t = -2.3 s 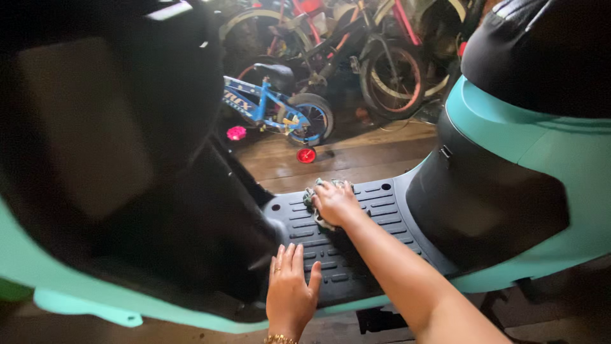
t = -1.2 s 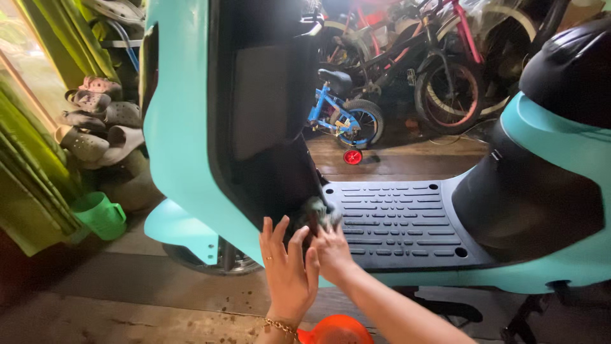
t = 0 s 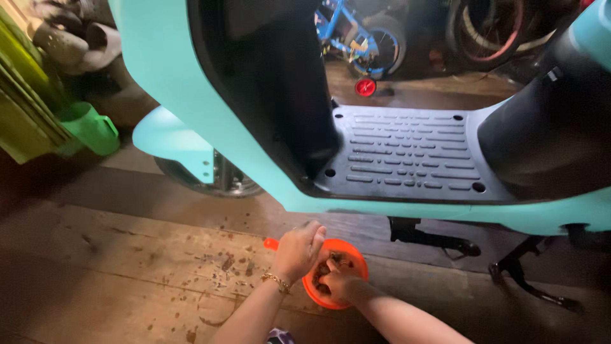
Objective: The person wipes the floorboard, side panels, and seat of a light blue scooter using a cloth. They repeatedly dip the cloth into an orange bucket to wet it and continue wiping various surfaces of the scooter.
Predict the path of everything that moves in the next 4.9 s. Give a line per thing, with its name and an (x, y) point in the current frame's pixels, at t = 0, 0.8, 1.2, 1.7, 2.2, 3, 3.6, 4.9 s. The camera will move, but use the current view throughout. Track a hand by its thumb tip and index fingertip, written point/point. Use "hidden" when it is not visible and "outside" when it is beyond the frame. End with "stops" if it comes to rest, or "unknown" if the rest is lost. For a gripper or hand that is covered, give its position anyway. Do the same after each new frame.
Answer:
grey-green cloth: (329, 271) (329, 275) (333, 268) (334, 266) (345, 255) (338, 268) (335, 263) (276, 186)
left hand: (322, 231)/(317, 234) (319, 248)/(316, 251) (320, 251)/(319, 254) (335, 236)/(333, 238) (341, 244)/(346, 232) (350, 253)/(344, 254) (319, 228)/(328, 238) (301, 191)/(271, 172)
right hand: (329, 294)/(321, 285) (322, 259)/(334, 262) (328, 292)/(321, 277) (335, 267)/(334, 243) (336, 260)/(330, 237) (328, 260)/(326, 262) (340, 238)/(336, 244) (217, 78)/(207, 51)

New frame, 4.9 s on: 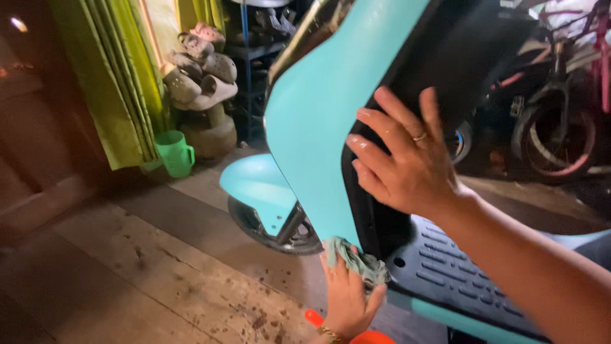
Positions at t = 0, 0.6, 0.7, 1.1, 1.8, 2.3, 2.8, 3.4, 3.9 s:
grey-green cloth: (355, 262) (291, 118) (300, 191) (387, 10) (333, 183) (285, 162) (327, 227) (351, 294) (320, 132)
left hand: (379, 273)/(354, 247) (296, 115)/(284, 95) (295, 168)/(276, 147) outside (351, 178)/(328, 155) (284, 158)/(267, 144) (349, 219)/(320, 204) (337, 275)/(342, 265) (357, 148)/(324, 130)
right hand: (353, 163)/(353, 140) (396, 62)/(392, 28) (394, 62)/(388, 24) (451, 20)/outside (373, 106)/(364, 75) (361, 109)/(348, 80) (350, 187)/(328, 160) (394, 246)/(384, 215) (433, 257)/(421, 231)

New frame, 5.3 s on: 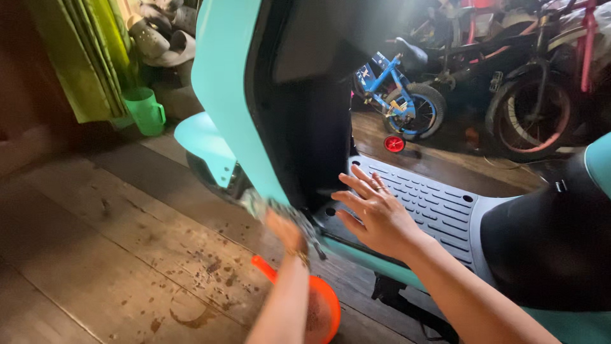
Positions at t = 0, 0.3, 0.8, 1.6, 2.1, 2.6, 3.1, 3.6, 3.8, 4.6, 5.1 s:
grey-green cloth: (283, 218) (348, 267) (290, 239) (287, 238) (397, 258) (380, 223) (426, 216) (351, 231) (393, 242) (359, 154) (448, 213)
left hand: (275, 207)/(266, 197) (350, 246)/(342, 237) (285, 231)/(283, 221) (276, 251)/(279, 236) (421, 275)/(406, 243) (420, 235)/(398, 235) (415, 179)/(404, 193) (373, 177)/(368, 170) (360, 192)/(357, 187) (372, 219)/(369, 198) (376, 220)/(374, 203)
right hand: (341, 217)/(336, 199) (341, 235)/(334, 215) (355, 254)/(350, 230) (361, 255)/(354, 235) (401, 234)/(396, 219) (449, 238)/(441, 230) (421, 225)/(430, 192) (320, 222)/(320, 214) (397, 244)/(384, 218) (360, 164)/(356, 155) (452, 240)/(447, 224)

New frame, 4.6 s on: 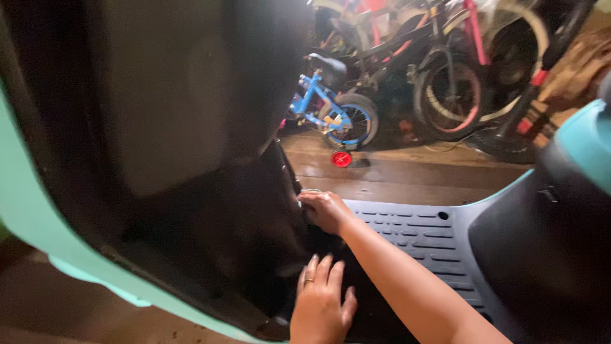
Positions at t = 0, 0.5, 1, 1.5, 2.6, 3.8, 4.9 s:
grey-green cloth: (308, 198) (431, 245) (398, 223) (484, 281) outside (527, 176) outside
left hand: (352, 290)/(339, 263) (357, 292)/(347, 268) (371, 264)/(352, 238) (388, 274)/(376, 249) (431, 290)/(420, 260) (425, 286)/(416, 258) outside/(525, 329)
right hand: (313, 209)/(305, 199) (448, 277)/(434, 258) (405, 217)/(400, 207) (505, 319)/(501, 294) outside (509, 194)/(533, 167) outside/(578, 343)

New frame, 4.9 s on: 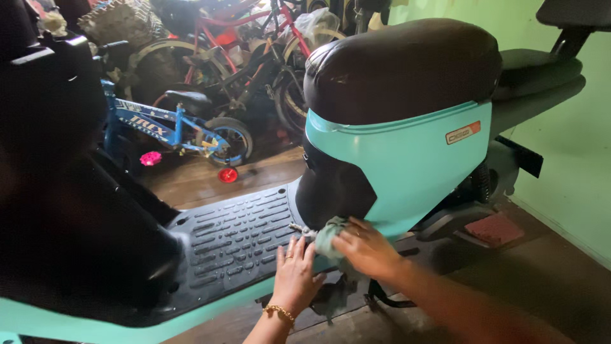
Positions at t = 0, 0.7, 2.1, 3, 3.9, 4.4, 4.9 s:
grey-green cloth: (332, 244) (336, 230) (282, 194) (325, 237) (350, 176) (446, 149) (382, 168)
left hand: (328, 279)/(313, 242) (317, 205)/(317, 198) (295, 192)/(290, 195) (342, 254)/(334, 248) (398, 177)/(389, 163) (444, 154)/(444, 133) (425, 171)/(412, 140)
right hand: (347, 249)/(335, 237) (367, 209)/(358, 200) (368, 205)/(361, 183) (361, 206)/(355, 167) (449, 175)/(456, 146) (509, 129)/(509, 121) (472, 163)/(470, 150)

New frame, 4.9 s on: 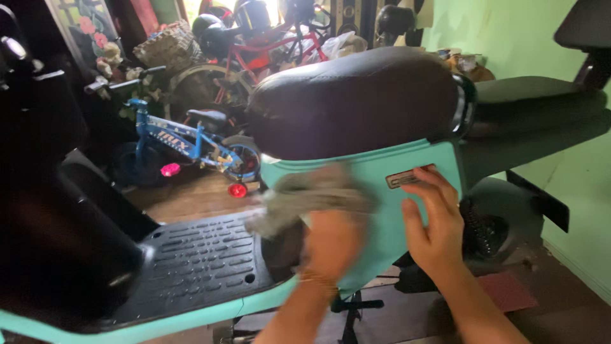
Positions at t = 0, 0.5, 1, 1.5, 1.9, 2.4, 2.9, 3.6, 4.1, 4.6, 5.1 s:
grey-green cloth: (310, 199) (411, 255) (361, 151) (316, 228) (319, 180) (448, 169) (388, 235) (360, 279) (328, 275) (381, 184) (289, 184)
left hand: (360, 206)/(342, 172) (420, 270)/(409, 270) (283, 253)/(292, 244) (265, 242)/(262, 227) (278, 234)/(262, 212) (310, 209)/(299, 183) (324, 203)/(304, 173) (326, 207)/(309, 173) (316, 256)/(306, 224) (408, 192)/(414, 162) (331, 208)/(318, 186)
right hand: (410, 204)/(411, 189) (438, 259)/(411, 254) (327, 195)/(356, 151) (310, 249)/(305, 225) (302, 203)/(306, 177) (437, 170)/(446, 153) (367, 235)/(375, 214) (373, 270)/(372, 261) (343, 248)/(332, 223) (433, 171)/(441, 162) (412, 192)/(449, 149)

